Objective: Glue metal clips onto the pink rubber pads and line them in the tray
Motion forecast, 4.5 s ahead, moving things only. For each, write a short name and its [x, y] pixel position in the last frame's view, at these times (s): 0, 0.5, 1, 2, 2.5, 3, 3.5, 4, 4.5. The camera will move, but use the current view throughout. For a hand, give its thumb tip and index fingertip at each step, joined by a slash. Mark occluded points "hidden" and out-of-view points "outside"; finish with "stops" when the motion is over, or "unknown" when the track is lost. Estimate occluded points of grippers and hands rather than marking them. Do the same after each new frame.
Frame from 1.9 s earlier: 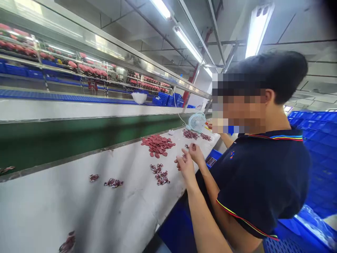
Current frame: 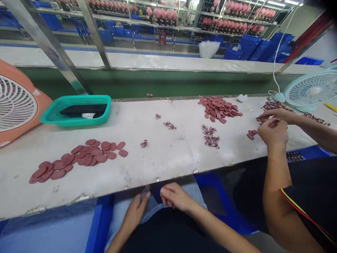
red lighter: [163, 192] [153, 93] [175, 102] [169, 161] [165, 191] stops
right hand: [154, 193]/[163, 205] [152, 91]/[155, 88] [161, 112]/[165, 116] unknown

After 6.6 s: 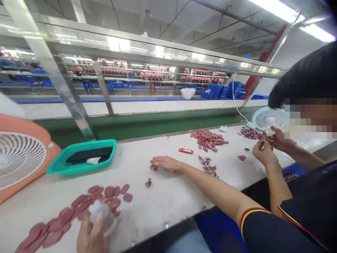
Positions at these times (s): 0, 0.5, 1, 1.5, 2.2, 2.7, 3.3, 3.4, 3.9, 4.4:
translucent glue bottle: hidden [140, 227] [156, 198] [159, 207] [155, 232] [155, 226] [180, 230] [180, 232] [172, 235] [174, 235]
pink oval rubber pad: hidden hidden [123, 202] [130, 230] outside [147, 252] [132, 251] stops
right hand: [152, 167]/[150, 165] [144, 249]/[134, 216] [156, 201]/[158, 191] [157, 210]/[157, 197] outside/[151, 221] [150, 238]/[156, 212] [179, 233]/[171, 220] [178, 241]/[171, 224] [171, 239]/[166, 224] [172, 244]/[165, 226]

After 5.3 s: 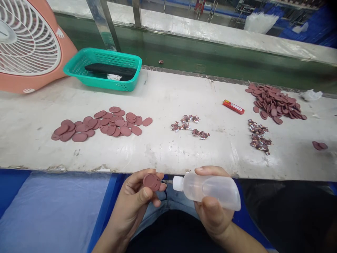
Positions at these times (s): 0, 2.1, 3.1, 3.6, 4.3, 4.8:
translucent glue bottle: [209, 191] [168, 129] stops
pink oval rubber pad: [152, 183] [153, 188] [148, 221] [148, 217] [146, 218] [144, 219]
small shiny metal clip: hidden [191, 161] [153, 227] [151, 220] [149, 225] [147, 229]
left hand: [154, 185]/[153, 172] [151, 190]/[152, 176] [146, 221]/[158, 211] [141, 218]/[156, 211] [142, 220]/[156, 213] [139, 222]/[154, 214]
right hand: [205, 200]/[200, 173] [198, 160]/[186, 154] [162, 226]/[150, 227] [158, 220]/[151, 219] [158, 222]/[148, 227] [155, 229]/[146, 231]

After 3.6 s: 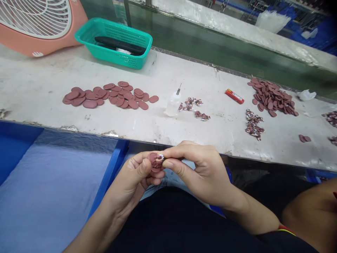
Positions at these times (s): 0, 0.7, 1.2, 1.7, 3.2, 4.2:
pink oval rubber pad: [155, 162] [153, 162] [152, 163] [150, 165] [124, 166] [123, 146]
small shiny metal clip: [159, 160] [157, 164] [155, 166] [153, 167] [128, 164] [116, 154]
left hand: [151, 157]/[160, 162] [152, 158]/[160, 164] [149, 159]/[158, 163] [152, 162]/[157, 166] [116, 160]/[133, 163] [108, 158]/[110, 157]
right hand: [165, 162]/[159, 159] [164, 164]/[156, 163] [161, 168]/[155, 165] [159, 170]/[152, 168] [132, 170]/[122, 162] [129, 160]/[122, 153]

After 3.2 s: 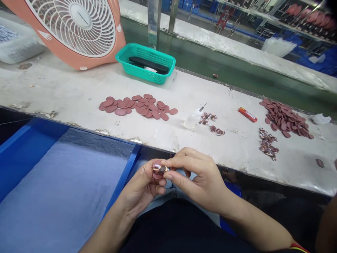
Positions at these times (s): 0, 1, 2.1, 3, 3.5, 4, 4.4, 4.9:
translucent glue bottle: [192, 119] [192, 119] [192, 119] [192, 119] [192, 119] [192, 119] [192, 119] [197, 148]
pink oval rubber pad: [157, 170] [156, 152] hidden hidden hidden hidden hidden hidden
small shiny metal clip: [161, 169] [150, 159] hidden hidden hidden hidden hidden hidden
pink oval rubber pad: hidden hidden hidden hidden hidden hidden [158, 127] [179, 151]
left hand: [151, 164]/[161, 169] [143, 161]/[140, 161] [67, 131]/[61, 131] [58, 131]/[52, 131] unknown
right hand: [166, 175]/[160, 167] [159, 165]/[157, 159] [165, 158]/[158, 155] [163, 158]/[157, 155] [126, 197]/[127, 179] [174, 164]/[174, 158] [189, 122]/[193, 116] [185, 154]/[188, 145]

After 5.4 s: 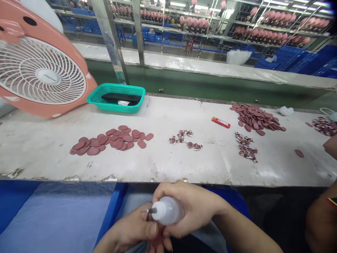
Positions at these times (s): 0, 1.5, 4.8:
translucent glue bottle: [168, 210] [194, 205] [160, 156]
pink oval rubber pad: hidden [147, 199] [135, 177]
small shiny metal clip: [189, 133] [189, 133] [192, 113]
left hand: [156, 225]/[166, 248] [144, 205]/[150, 189] [130, 177]/[138, 172]
right hand: [165, 240]/[156, 206] [189, 215]/[183, 189] [194, 106]/[188, 112]

